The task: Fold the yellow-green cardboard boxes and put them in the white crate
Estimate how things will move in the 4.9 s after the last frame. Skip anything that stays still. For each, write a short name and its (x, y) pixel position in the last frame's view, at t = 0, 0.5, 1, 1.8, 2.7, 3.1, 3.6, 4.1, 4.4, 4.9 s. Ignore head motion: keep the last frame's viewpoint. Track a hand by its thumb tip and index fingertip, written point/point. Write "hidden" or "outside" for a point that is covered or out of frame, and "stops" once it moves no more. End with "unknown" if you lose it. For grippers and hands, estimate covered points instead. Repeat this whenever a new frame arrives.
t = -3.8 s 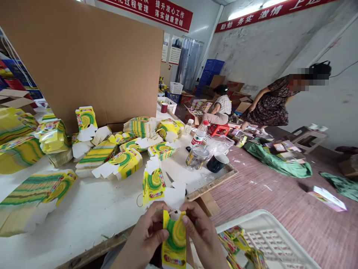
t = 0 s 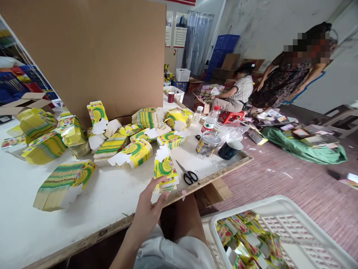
yellow-green cardboard box: (165, 169) (166, 170) (168, 169) (178, 195) (190, 214) (196, 218) (192, 215) (197, 215) hidden hidden
left hand: (167, 189)/(168, 178) (166, 187)/(166, 175) (170, 191)/(172, 177) (171, 189)/(181, 184) (186, 206)/(184, 190) (193, 212)/(191, 190) (192, 209)/(192, 190) (197, 210)/(194, 191) (190, 201)/(190, 189) (180, 197)/(186, 200)

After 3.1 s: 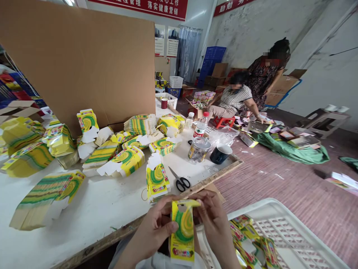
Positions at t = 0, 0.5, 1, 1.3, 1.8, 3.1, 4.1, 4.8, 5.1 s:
yellow-green cardboard box: (157, 177) (157, 177) (157, 177) (157, 177) (157, 177) (165, 200) (177, 225) stops
left hand: (180, 222)/(179, 198) (180, 219)/(181, 198) (184, 220)/(183, 199) (179, 211)/(179, 197) (169, 206)/(176, 210) (163, 199)/(168, 195) (175, 217)/(173, 199) (178, 215)/(179, 200) (177, 216)/(175, 197)
right hand: (197, 200)/(193, 198) (183, 213)/(180, 198) (185, 207)/(180, 197) (214, 212)/(213, 206) (185, 205)/(181, 225) (169, 204)/(170, 206) (186, 207)/(183, 200) (184, 212)/(181, 199) (178, 212)/(178, 197)

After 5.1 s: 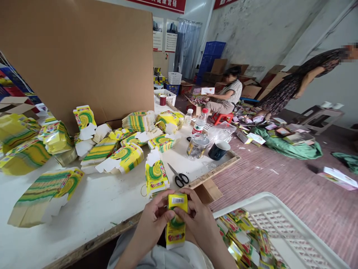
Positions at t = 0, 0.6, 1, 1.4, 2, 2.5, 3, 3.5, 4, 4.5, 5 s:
yellow-green cardboard box: (177, 219) (177, 218) (192, 226) hidden hidden hidden hidden hidden hidden hidden hidden
yellow-green cardboard box: (156, 173) (156, 173) (156, 173) (156, 173) (177, 195) (180, 208) (177, 209) (188, 232) (185, 224) (185, 225) (189, 232)
left hand: (177, 211)/(174, 192) (178, 210)/(176, 193) (176, 205)/(182, 198) (154, 189)/(161, 184) (167, 197)/(168, 183) (173, 200)/(185, 197) (175, 199)/(177, 189) (185, 226)/(180, 204) (185, 219)/(183, 200) (186, 223)/(185, 200) (190, 224)/(188, 202)
right hand: (177, 206)/(177, 193) (184, 201)/(179, 193) (199, 202)/(196, 205) (185, 196)/(184, 201) (185, 197)/(185, 192) (188, 205)/(185, 201) (182, 209)/(180, 212) (196, 209)/(192, 207) (191, 213)/(187, 199) (187, 213)/(186, 200) (195, 207)/(187, 199)

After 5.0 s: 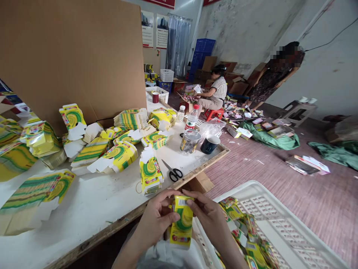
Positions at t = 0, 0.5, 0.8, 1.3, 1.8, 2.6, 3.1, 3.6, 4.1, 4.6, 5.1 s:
yellow-green cardboard box: hidden (166, 206) (185, 224) (177, 215) (171, 219) (179, 207) (179, 215) (178, 213) (180, 216) hidden hidden
yellow-green cardboard box: (150, 170) (150, 170) (150, 170) (150, 170) (150, 170) (150, 170) (150, 170) (150, 170) (150, 170) (150, 170) (164, 179)
left hand: (183, 213)/(181, 194) (177, 229)/(177, 212) (176, 207)/(182, 201) (168, 210)/(183, 201) (173, 207)/(183, 205) (173, 202)/(169, 182) (178, 209)/(178, 190) (177, 206)/(177, 186) (180, 209)/(179, 191) (152, 186)/(158, 180) (160, 192)/(159, 176)
right hand: (187, 198)/(180, 192) (200, 203)/(196, 197) (190, 209)/(187, 204) (183, 201)/(183, 208) (185, 200)/(181, 194) (186, 199)/(184, 186) (193, 194)/(187, 188) (183, 202)/(179, 189) (187, 196)/(184, 195) (181, 189)/(179, 195) (171, 183)/(171, 183)

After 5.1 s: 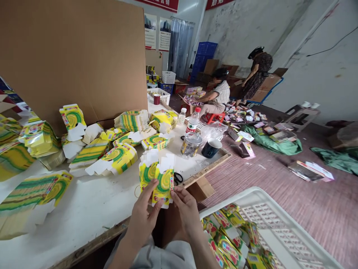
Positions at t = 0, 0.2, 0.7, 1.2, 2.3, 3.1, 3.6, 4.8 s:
yellow-green cardboard box: (163, 184) (159, 174) (158, 198) (162, 196) (172, 231) (173, 219) (174, 220) hidden
yellow-green cardboard box: hidden hidden hidden hidden (151, 177) (151, 177) (151, 177) (159, 182)
left hand: (160, 198)/(158, 181) (152, 192)/(147, 175) (151, 201)/(163, 189) (158, 194)/(158, 185) (168, 224)/(165, 205) (172, 213)/(173, 192) (170, 212)/(170, 192) (152, 200)/(148, 178)
right hand: (171, 189)/(171, 188) (166, 182)/(167, 184) (166, 197)/(166, 197) (164, 200)/(167, 205) (181, 204)/(178, 205) (177, 203)/(175, 191) (176, 204)/(176, 191) (168, 188)/(166, 191)

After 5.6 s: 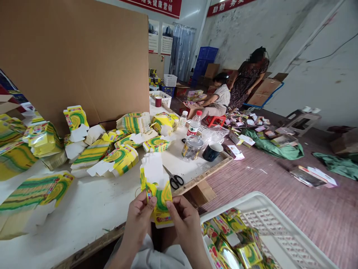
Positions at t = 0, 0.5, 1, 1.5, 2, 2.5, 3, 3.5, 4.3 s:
yellow-green cardboard box: (161, 200) (169, 214) (175, 222) (171, 219) (170, 219) (216, 208) hidden hidden hidden
yellow-green cardboard box: hidden (152, 175) (152, 175) (152, 175) (152, 175) (152, 175) (152, 176) (173, 190) (166, 202)
left hand: (157, 195)/(157, 189) (164, 209)/(162, 189) (170, 217)/(168, 190) (170, 213)/(171, 192) (169, 213)/(170, 192) (160, 198)/(158, 179) (152, 196)/(157, 193) (159, 203)/(159, 185) (162, 203)/(166, 190)
right hand: (166, 200)/(165, 207) (175, 206)/(174, 187) (186, 197)/(185, 192) (176, 208)/(173, 192) (175, 205)/(173, 191) (207, 201)/(204, 197) (173, 196)/(170, 206) (177, 196)/(173, 192) (170, 204)/(168, 204)

